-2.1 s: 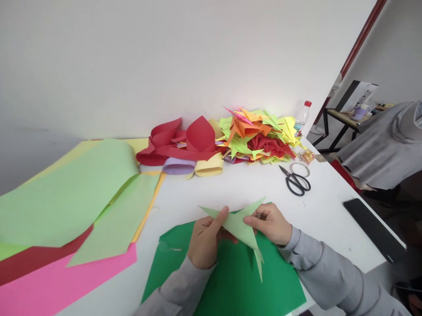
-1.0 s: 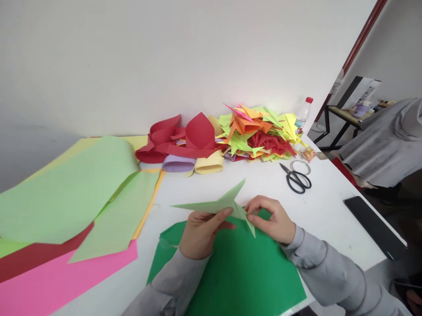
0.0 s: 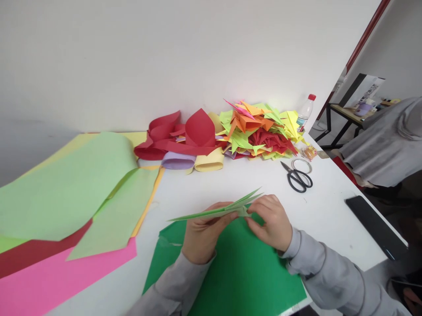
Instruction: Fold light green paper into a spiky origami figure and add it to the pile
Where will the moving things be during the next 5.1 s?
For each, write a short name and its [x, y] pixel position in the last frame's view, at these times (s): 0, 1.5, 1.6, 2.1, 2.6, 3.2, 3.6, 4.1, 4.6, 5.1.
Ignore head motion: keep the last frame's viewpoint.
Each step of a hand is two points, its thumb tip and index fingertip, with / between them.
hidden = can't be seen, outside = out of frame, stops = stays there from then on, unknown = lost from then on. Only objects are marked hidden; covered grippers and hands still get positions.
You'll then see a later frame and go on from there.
light green origami figure: [228, 209] [223, 200] [223, 200] [223, 200] [226, 207] [220, 202] [216, 198] [225, 203] [221, 202] [212, 200]
left hand: [238, 214]/[236, 208] [230, 206]/[227, 204] [230, 206]/[226, 204] [231, 207]/[226, 205] [237, 214]/[234, 207] [225, 206]/[221, 202] [223, 203]/[219, 200] [234, 209]/[227, 207] [236, 210]/[230, 208] [227, 204]/[220, 202]
right hand: [247, 216]/[246, 216] [245, 220]/[245, 223] [245, 220]/[245, 224] [242, 217]/[244, 226] [246, 214]/[246, 216] [245, 213]/[247, 219] [241, 221]/[245, 211] [238, 221]/[242, 230] [237, 223]/[236, 227] [239, 219]/[239, 227]

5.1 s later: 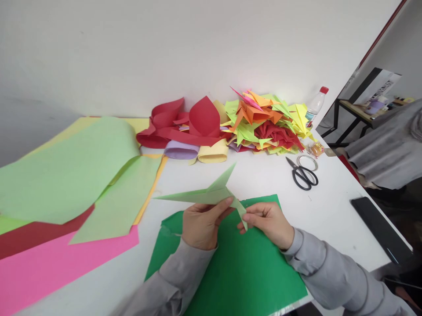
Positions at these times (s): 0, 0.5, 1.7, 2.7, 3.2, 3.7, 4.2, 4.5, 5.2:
light green origami figure: [216, 193] [217, 194] [228, 200] [240, 216] [243, 220] [247, 223] [244, 215] [248, 209] [246, 208]
left hand: [232, 198]/[224, 195] [234, 198]/[225, 195] [244, 209]/[237, 209] [251, 209]/[245, 221] [250, 209]/[245, 225] [244, 206]/[232, 228] [219, 189]/[207, 215] [198, 175]/[195, 205] [217, 188]/[216, 188]
right hand: [243, 214]/[243, 222] [238, 223]/[245, 221] [241, 219]/[248, 224] [242, 217]/[247, 234] [242, 218]/[245, 236] [247, 217]/[241, 224] [241, 211]/[239, 219] [244, 201]/[249, 218] [245, 202]/[248, 215]

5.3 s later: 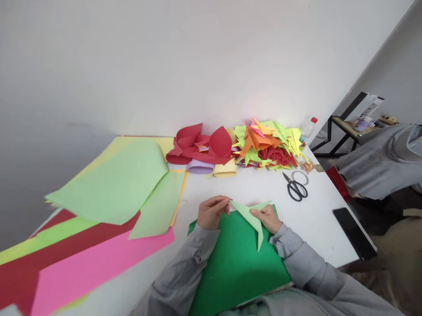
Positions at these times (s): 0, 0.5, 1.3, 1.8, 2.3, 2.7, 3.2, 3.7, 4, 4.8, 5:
left hand: [229, 200]/[229, 200] [245, 200]/[239, 210] [249, 205]/[248, 212] [251, 204]/[250, 207] [249, 203]/[247, 204] [252, 203]/[251, 205] [253, 204]/[251, 206] [250, 201]/[248, 203] [251, 201]/[250, 204] [251, 200]/[250, 203] [249, 198]/[249, 206]
right hand: [250, 211]/[251, 221] [254, 203]/[252, 217] [255, 196]/[255, 209] [258, 193]/[256, 206] [260, 194]/[255, 202] [259, 195]/[255, 201] [256, 200]/[255, 202] [266, 190]/[264, 196] [258, 195]/[258, 201] [254, 197]/[255, 201] [252, 197]/[255, 202]

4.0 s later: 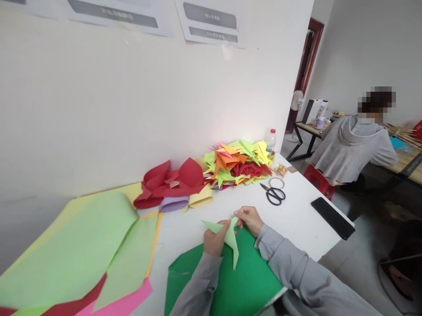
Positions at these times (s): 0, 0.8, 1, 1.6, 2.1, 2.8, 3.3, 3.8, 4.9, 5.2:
light green origami figure: [228, 232] [229, 230] [227, 230] [228, 229] [223, 223] [221, 224] [217, 222] [212, 221] [207, 222] [202, 221]
left hand: [231, 219]/[231, 223] [230, 218]/[231, 222] [228, 217]/[231, 224] [226, 217]/[229, 222] [226, 217]/[225, 217] [224, 219]/[223, 221] [224, 219]/[221, 219] unknown
right hand: [236, 210]/[239, 216] [231, 214]/[236, 218] [230, 215]/[235, 219] [239, 203]/[237, 214] [224, 224]/[233, 225] [225, 222]/[232, 231] [224, 227]/[229, 235] [224, 227]/[230, 235] [224, 230]/[231, 238] [227, 224]/[232, 238]

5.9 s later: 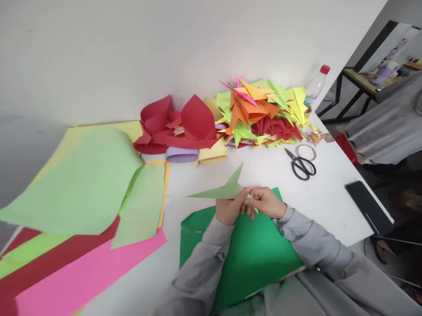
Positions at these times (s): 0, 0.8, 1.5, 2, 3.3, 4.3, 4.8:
light green origami figure: [231, 190] [236, 187] [241, 190] [240, 190] [245, 186] stops
left hand: [249, 189]/[245, 197] [244, 186]/[244, 198] [237, 182]/[235, 197] [220, 176]/[219, 199] [219, 178]/[217, 192] [223, 180]/[221, 190] [211, 179]/[222, 189]
right hand: [243, 203]/[250, 208] [247, 196]/[250, 204] [245, 199]/[249, 204] [247, 199]/[250, 205] [251, 193]/[254, 200] stops

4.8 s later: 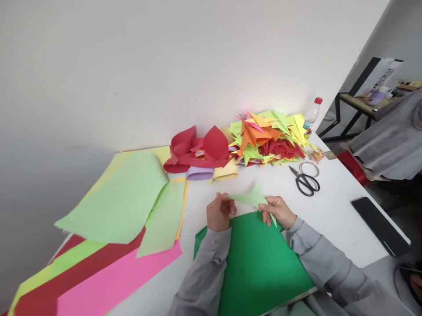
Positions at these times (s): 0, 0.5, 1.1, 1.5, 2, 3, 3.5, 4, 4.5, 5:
light green origami figure: [254, 198] [251, 206] [256, 213] [257, 214] [256, 215] [256, 217] [254, 216] [251, 210] [247, 204] [250, 197]
left hand: [224, 194]/[233, 203] [256, 205]/[251, 214] [257, 206]/[252, 216] [258, 207]/[254, 215] [258, 206]/[255, 212] [258, 206]/[256, 215] [257, 205]/[255, 213] [255, 202]/[253, 211] [252, 202]/[251, 203] [255, 211]/[258, 200]
right hand: [258, 206]/[260, 213] [255, 212]/[253, 223] [260, 203]/[263, 212] [263, 200]/[264, 208] [262, 201]/[261, 205] [267, 195]/[264, 206] [257, 212]/[262, 220] [255, 213]/[257, 225] [254, 215]/[259, 223] [259, 210]/[258, 220]

